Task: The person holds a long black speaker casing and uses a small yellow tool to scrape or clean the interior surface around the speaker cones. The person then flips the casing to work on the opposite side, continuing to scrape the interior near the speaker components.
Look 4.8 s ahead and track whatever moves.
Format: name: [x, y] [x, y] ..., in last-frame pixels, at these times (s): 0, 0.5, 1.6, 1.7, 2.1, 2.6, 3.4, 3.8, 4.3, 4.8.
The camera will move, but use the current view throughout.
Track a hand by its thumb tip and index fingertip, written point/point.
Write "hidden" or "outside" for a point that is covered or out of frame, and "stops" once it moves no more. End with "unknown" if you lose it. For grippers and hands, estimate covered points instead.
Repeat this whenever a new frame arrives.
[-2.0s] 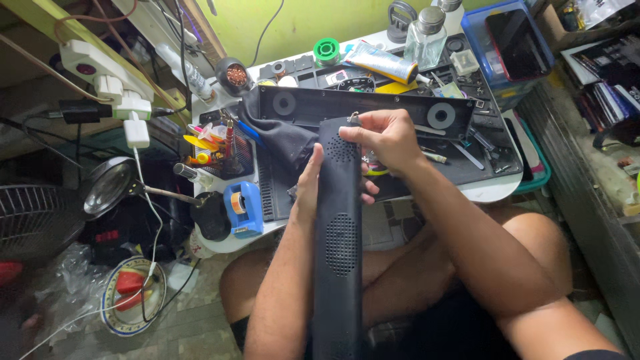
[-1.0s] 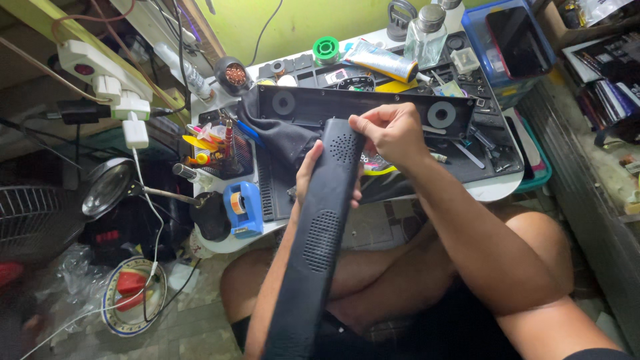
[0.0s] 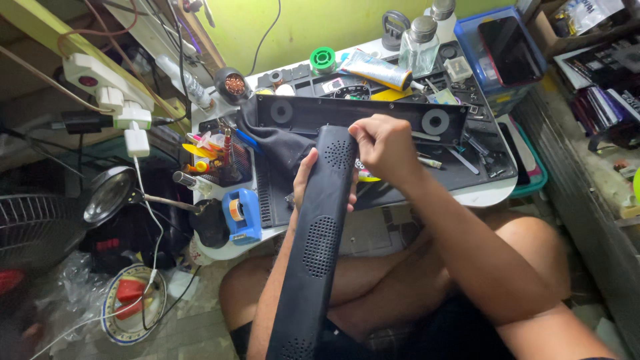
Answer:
long black speaker casing with grilles: [318, 243] [314, 244] [314, 243] [314, 243] [314, 243] [316, 244] [313, 244] [310, 244] stops
right hand: [352, 128]/[350, 136] [387, 102]/[382, 120] [371, 101]/[370, 98] [368, 107]/[372, 102] [378, 99]/[391, 81] [343, 126]/[348, 129] [345, 128]/[349, 135] [348, 129]/[345, 130] [346, 127]/[349, 130] [349, 125]/[344, 123]

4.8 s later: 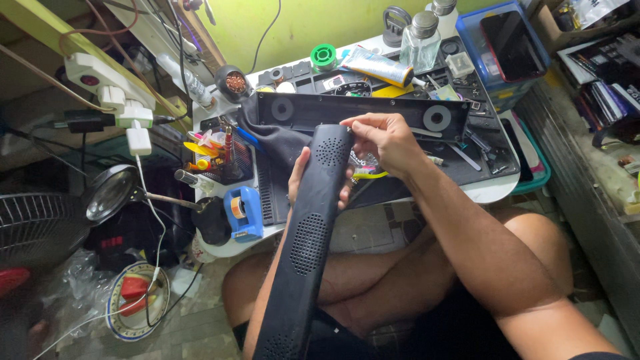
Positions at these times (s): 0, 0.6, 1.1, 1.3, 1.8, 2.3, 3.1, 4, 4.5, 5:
left hand: [306, 149]/[353, 165] [308, 145]/[356, 170] [308, 148]/[352, 162] [312, 147]/[356, 163] [309, 150]/[352, 164] [309, 144]/[358, 166] [321, 146]/[365, 177] [324, 148]/[370, 181] [311, 149]/[355, 164] [309, 148]/[356, 166]
right hand: [350, 122]/[345, 120] [349, 128]/[350, 124] [356, 117]/[347, 119] [349, 123]/[350, 123] [351, 126]/[350, 120] [359, 111]/[357, 118] [368, 103]/[371, 124] [360, 134]/[360, 132] [359, 116]/[357, 124] [349, 126]/[349, 127]

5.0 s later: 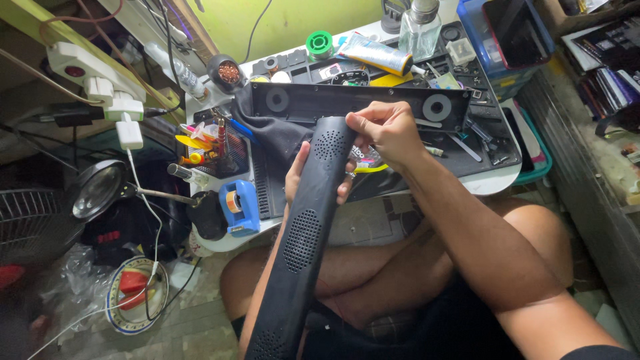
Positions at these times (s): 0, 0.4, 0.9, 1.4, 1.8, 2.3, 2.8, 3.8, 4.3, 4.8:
left hand: [305, 139]/[354, 158] [306, 143]/[346, 156] [307, 141]/[354, 149] [315, 147]/[324, 117] [297, 150]/[320, 120] [300, 156]/[321, 120] [301, 156]/[318, 120] [307, 160]/[322, 121] [318, 165]/[318, 119] [322, 167]/[323, 120]
right hand: [346, 116]/[347, 118] [350, 115]/[346, 117] [336, 127]/[333, 128] [361, 99]/[360, 89] [368, 95]/[367, 88] [364, 96]/[368, 110] [370, 86]/[372, 89] [365, 101]/[400, 53] [375, 96]/[381, 67] [346, 114]/[354, 125]

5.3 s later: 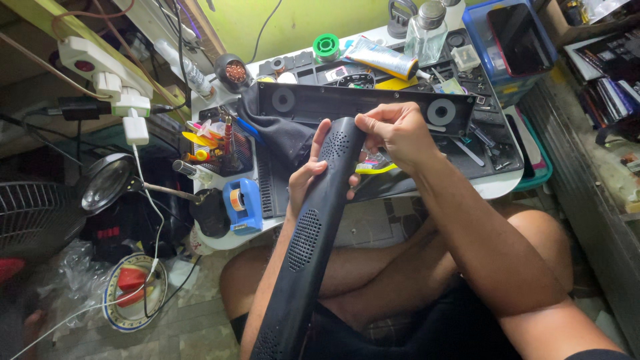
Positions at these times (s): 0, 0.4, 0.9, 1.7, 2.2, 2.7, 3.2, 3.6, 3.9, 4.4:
right hand: [356, 116]/[359, 121] [352, 115]/[358, 128] [358, 113]/[360, 124] [365, 102]/[363, 117] [364, 109]/[365, 128] [404, 98]/[408, 46] [353, 116]/[356, 124] [355, 119]/[350, 112] [353, 113]/[353, 125] [354, 118]/[351, 118]

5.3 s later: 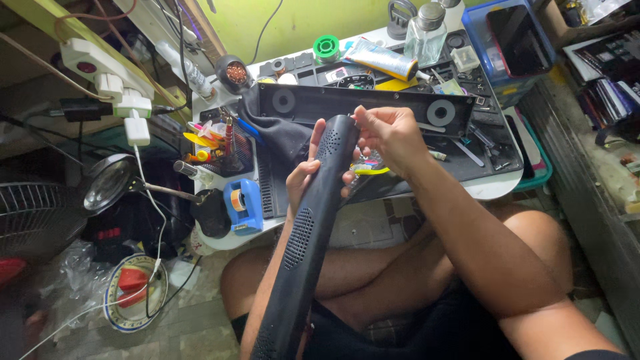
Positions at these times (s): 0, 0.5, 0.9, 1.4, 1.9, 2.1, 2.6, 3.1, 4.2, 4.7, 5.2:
right hand: [359, 108]/[351, 119] [354, 118]/[350, 115] [356, 122]/[354, 121] [353, 114]/[349, 120] [360, 111]/[350, 120] [357, 119]/[354, 118] [356, 113]/[346, 114] [356, 122]/[354, 105] [355, 120]/[355, 124] [362, 109]/[351, 120] [361, 106]/[362, 103]

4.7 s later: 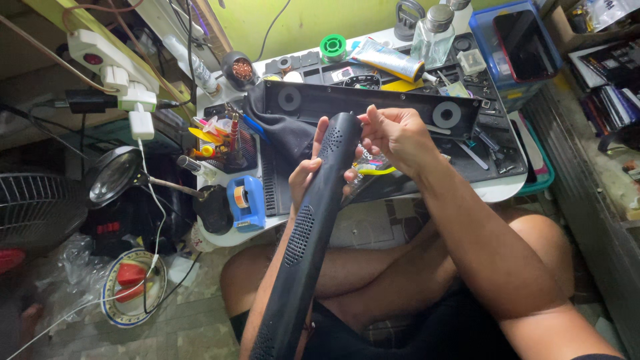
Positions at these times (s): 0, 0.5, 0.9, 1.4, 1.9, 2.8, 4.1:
right hand: [369, 109]/[357, 119] [368, 106]/[369, 103] [388, 102]/[412, 60] [388, 94]/[383, 95] [358, 124]/[361, 111] [362, 117]/[359, 111] [361, 119]/[358, 110]

